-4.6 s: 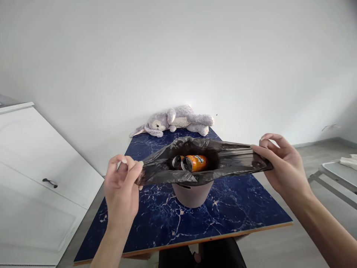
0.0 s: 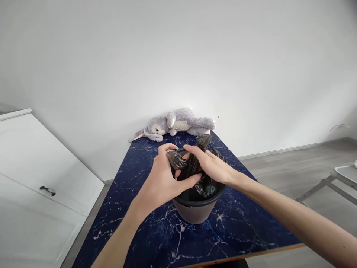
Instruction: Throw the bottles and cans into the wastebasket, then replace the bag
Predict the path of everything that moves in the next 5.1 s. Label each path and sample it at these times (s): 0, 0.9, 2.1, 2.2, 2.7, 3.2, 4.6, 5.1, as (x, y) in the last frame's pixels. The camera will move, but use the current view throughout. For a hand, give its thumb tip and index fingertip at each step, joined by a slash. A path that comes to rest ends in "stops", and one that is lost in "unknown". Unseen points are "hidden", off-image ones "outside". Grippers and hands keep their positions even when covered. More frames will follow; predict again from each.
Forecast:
black trash bag filled with bottles and cans: (200, 173) (196, 179) (191, 181) (190, 180) (194, 181) (192, 182) (289, 167) (270, 181)
left hand: (196, 175)/(177, 150) (184, 169)/(185, 174) (183, 151)/(173, 166) (181, 151)/(172, 164) (169, 149)/(165, 159) (163, 151)/(166, 154) (170, 202)/(172, 202) (171, 202)/(172, 201)
right hand: (182, 146)/(178, 168) (195, 161)/(193, 162) (210, 169)/(193, 168) (211, 170)/(198, 169) (219, 175)/(206, 173) (192, 170)/(190, 172) (316, 150)/(301, 146) unknown

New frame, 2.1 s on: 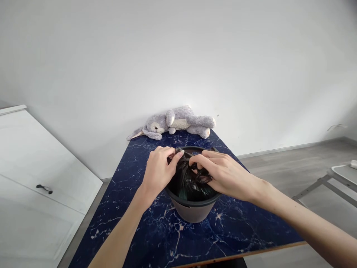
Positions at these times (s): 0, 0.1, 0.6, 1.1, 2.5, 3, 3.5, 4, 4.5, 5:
black trash bag filled with bottles and cans: (190, 180) (189, 180) (193, 180) (191, 182) (289, 167) (269, 180) (255, 190) stops
left hand: (182, 150)/(172, 165) (180, 150)/(171, 163) (167, 148)/(164, 158) (161, 150)/(164, 153) (169, 201)/(170, 201) (169, 201)/(171, 200) (170, 201)/(172, 202) (171, 202)/(172, 204) stops
right hand: (209, 168)/(193, 167) (211, 169)/(198, 169) (219, 175)/(206, 172) (191, 170)/(190, 172) (317, 150)/(301, 146) unknown

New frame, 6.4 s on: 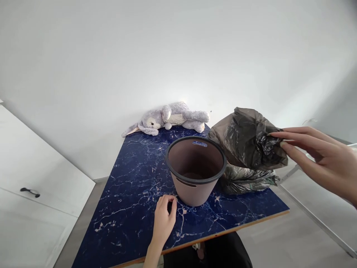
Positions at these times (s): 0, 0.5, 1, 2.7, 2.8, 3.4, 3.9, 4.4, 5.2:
empty black trash bag: (248, 139) (258, 158) (275, 184) (250, 258) (248, 265) outside outside outside outside
left hand: (175, 200)/(177, 203) (177, 201)/(178, 205) (180, 206)/(180, 209) outside/(248, 264) outside/(248, 266) outside outside outside unknown
right hand: (282, 146)/(271, 138) (299, 173)/(291, 161) (331, 211)/(311, 190) outside outside outside outside outside unknown

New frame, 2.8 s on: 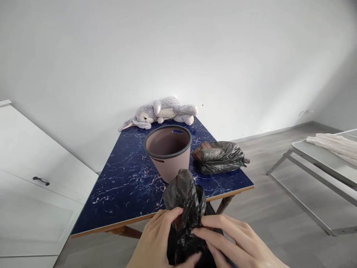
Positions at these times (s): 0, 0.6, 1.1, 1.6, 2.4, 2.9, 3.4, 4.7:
empty black trash bag: (186, 211) (173, 227) (175, 235) (169, 249) outside outside (159, 263) (148, 255)
left hand: (193, 254)/(185, 211) (166, 250)/(162, 220) (163, 247)/(160, 223) (150, 262)/(147, 230) outside/(117, 257) outside (121, 251)/(120, 229) (110, 243)/(111, 228)
right hand: (214, 243)/(195, 232) (217, 263)/(198, 247) (214, 253)/(197, 246) outside/(198, 266) outside outside outside (194, 241)/(185, 239)

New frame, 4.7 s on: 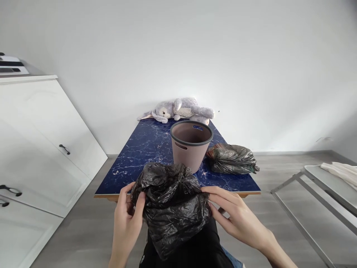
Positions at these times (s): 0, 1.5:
empty black trash bag: (171, 207) (189, 185)
left hand: (144, 191)/(138, 186) (185, 193)/(184, 188)
right hand: (210, 204)/(202, 203) (205, 184)/(196, 178)

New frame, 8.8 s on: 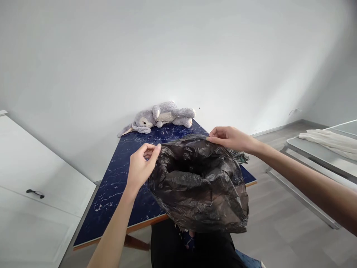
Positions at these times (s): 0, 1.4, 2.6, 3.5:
empty black trash bag: (198, 182) (185, 161) (193, 122) (193, 122)
mauve plastic wastebasket: hidden (184, 166) (191, 129) (191, 129)
left hand: (163, 146)/(159, 154) (180, 191)/(164, 161) (171, 187)/(166, 174) (167, 186)/(165, 175)
right hand: (206, 140)/(211, 143) (190, 174)/(191, 163) (189, 152)/(181, 145) (188, 181)/(186, 172)

